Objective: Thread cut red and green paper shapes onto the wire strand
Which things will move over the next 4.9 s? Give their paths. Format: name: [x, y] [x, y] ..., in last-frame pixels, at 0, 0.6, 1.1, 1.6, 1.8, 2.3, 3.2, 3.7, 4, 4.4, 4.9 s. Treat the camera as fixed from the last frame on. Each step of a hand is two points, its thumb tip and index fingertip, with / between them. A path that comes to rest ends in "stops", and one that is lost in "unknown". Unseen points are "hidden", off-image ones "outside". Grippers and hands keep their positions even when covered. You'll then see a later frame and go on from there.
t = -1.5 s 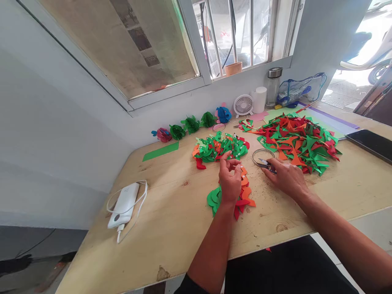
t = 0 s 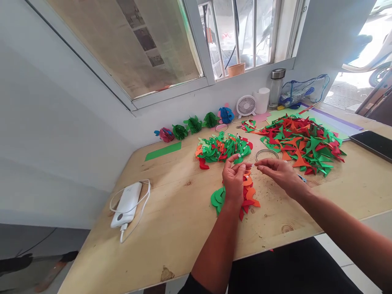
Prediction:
wire strand with orange paper shapes: [248, 175] [249, 175] [248, 173] [250, 173] [250, 172] [249, 169] [261, 160] [253, 157] [253, 157] [253, 158] [259, 157]
left hand: [245, 165]/[240, 158] [245, 165]/[241, 157] [245, 175]/[245, 161] [247, 176]/[244, 161] [251, 179]/[249, 163] [246, 170]/[242, 156] [255, 170]/[246, 158] [248, 166]/[236, 156] [249, 166]/[237, 155] [248, 166]/[237, 154] [250, 170]/[245, 153]
right hand: [256, 166]/[254, 168] [255, 167]/[258, 172] [259, 164]/[259, 166] [259, 165]/[258, 166] [259, 165]/[258, 167] [259, 165]/[259, 164] [265, 160]/[268, 152] [257, 169]/[254, 168] [255, 169]/[253, 169] [255, 169]/[255, 170] [256, 172]/[256, 173]

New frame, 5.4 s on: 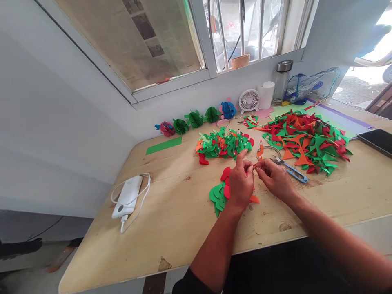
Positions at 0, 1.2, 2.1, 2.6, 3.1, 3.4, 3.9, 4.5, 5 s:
wire strand with orange paper shapes: [260, 154] [260, 155] [260, 157] [253, 155] [261, 155] [262, 156] [261, 156] [256, 156] [246, 161]
left hand: [251, 167]/[249, 151] [252, 169]/[250, 151] [251, 169]/[248, 152] [248, 164]/[239, 153] [254, 167]/[243, 154] [254, 166]/[244, 154] [253, 167]/[244, 154] [250, 164]/[241, 154] [252, 165]/[236, 149]
right hand: [256, 169]/[257, 171] [257, 169]/[258, 172] [257, 167]/[255, 172] [257, 164]/[256, 165] [255, 167]/[256, 168] [255, 166]/[258, 170] [256, 168]/[257, 171] [257, 164]/[261, 174] [253, 171]/[255, 179]

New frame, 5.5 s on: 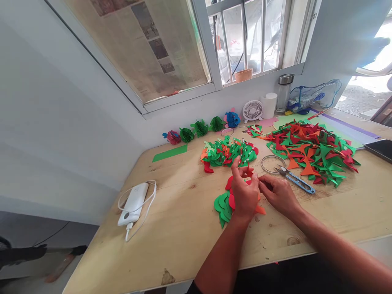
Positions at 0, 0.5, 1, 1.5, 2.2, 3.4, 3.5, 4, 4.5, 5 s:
wire strand with orange paper shapes: [248, 172] [250, 172] [250, 171] [257, 177] [262, 180] [263, 182] [263, 182] [261, 179] [261, 177] [261, 176]
left hand: [253, 174]/[239, 157] [253, 173]/[241, 159] [252, 173]/[241, 159] [255, 174]/[250, 158] [263, 178]/[259, 161] [263, 180]/[260, 161] [263, 180]/[260, 161] [269, 185]/[257, 157] [266, 182]/[258, 158] [258, 180]/[253, 157]
right hand: [257, 182]/[259, 190] [258, 180]/[257, 185] [257, 180]/[259, 187] [263, 172]/[262, 178] [265, 172]/[265, 178] stops

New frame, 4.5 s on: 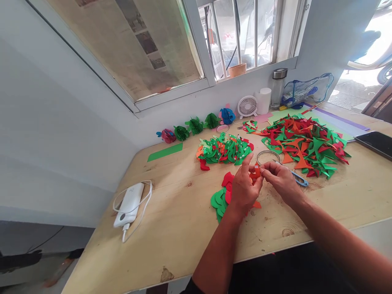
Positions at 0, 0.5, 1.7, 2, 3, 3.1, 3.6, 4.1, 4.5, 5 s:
wire strand with orange paper shapes: [256, 173] [256, 171] [264, 182] [263, 181] [255, 176] stops
left hand: [261, 178]/[253, 154] [253, 176]/[248, 154] [267, 181]/[264, 163] [264, 180]/[261, 161] [253, 175]/[249, 158] [253, 175]/[249, 157] [254, 175]/[251, 158] [255, 175]/[251, 158] [255, 175]/[252, 157] [254, 173]/[249, 160]
right hand: [259, 170]/[260, 174] [259, 169]/[260, 175] [262, 164]/[264, 168] [265, 164]/[267, 167] [257, 173]/[259, 178] [257, 173]/[259, 178] [258, 174]/[260, 178] [259, 174]/[260, 178] [259, 174]/[259, 178] [258, 171]/[260, 178]

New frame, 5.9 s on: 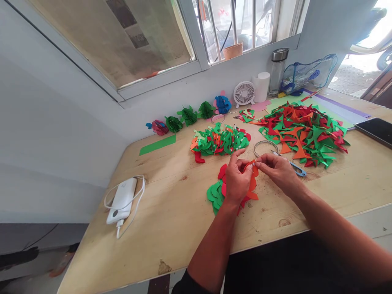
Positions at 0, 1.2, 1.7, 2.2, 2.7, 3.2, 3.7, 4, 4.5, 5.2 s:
blue-handled thread snips: [293, 167] [293, 167] [293, 167] [293, 167] [279, 159] [278, 158] [277, 159] [272, 161] [276, 166] [298, 171]
wire strand with orange paper shapes: [254, 170] [257, 168] [248, 162] [246, 163] [247, 163] [248, 163] [248, 164] [246, 162] [243, 160] [250, 162]
left hand: [252, 166]/[246, 152] [257, 168]/[252, 153] [246, 161]/[242, 152] [244, 161]/[240, 152] [246, 161]/[242, 154] [246, 162]/[242, 153] [245, 162]/[242, 153] [244, 160]/[240, 153] [241, 158]/[236, 153] [248, 161]/[245, 154]
right hand: [254, 163]/[257, 168] [260, 156]/[262, 161] [263, 156]/[262, 157] [282, 151]/[281, 152] [281, 156]/[280, 157] [280, 156]/[280, 157] [278, 156]/[280, 159] [276, 156]/[277, 158] [268, 155]/[271, 159] [253, 161]/[256, 165]

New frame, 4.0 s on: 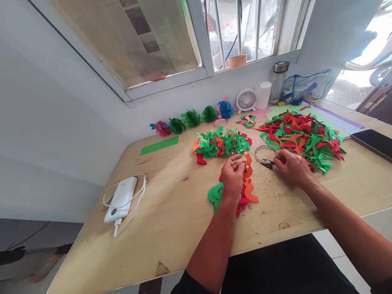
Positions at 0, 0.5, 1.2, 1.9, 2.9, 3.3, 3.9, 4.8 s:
blue-handled thread snips: [272, 165] [276, 169] [297, 175] stops
wire strand with orange paper shapes: [247, 165] [245, 162] [252, 164] [258, 163] [259, 164] [252, 160] [255, 158] [254, 157]
left hand: [245, 163]/[242, 156] [243, 161]/[238, 156] [250, 164]/[247, 157] [262, 174]/[253, 150] [257, 168]/[251, 154] [251, 165]/[242, 155] [256, 165]/[244, 154] [257, 165]/[242, 153]
right hand: [276, 160]/[276, 163] [269, 159]/[272, 163] [255, 164]/[257, 168] [262, 158]/[264, 162] [263, 158]/[265, 161] [261, 159]/[263, 164] [257, 163]/[258, 167] [257, 163]/[258, 167]

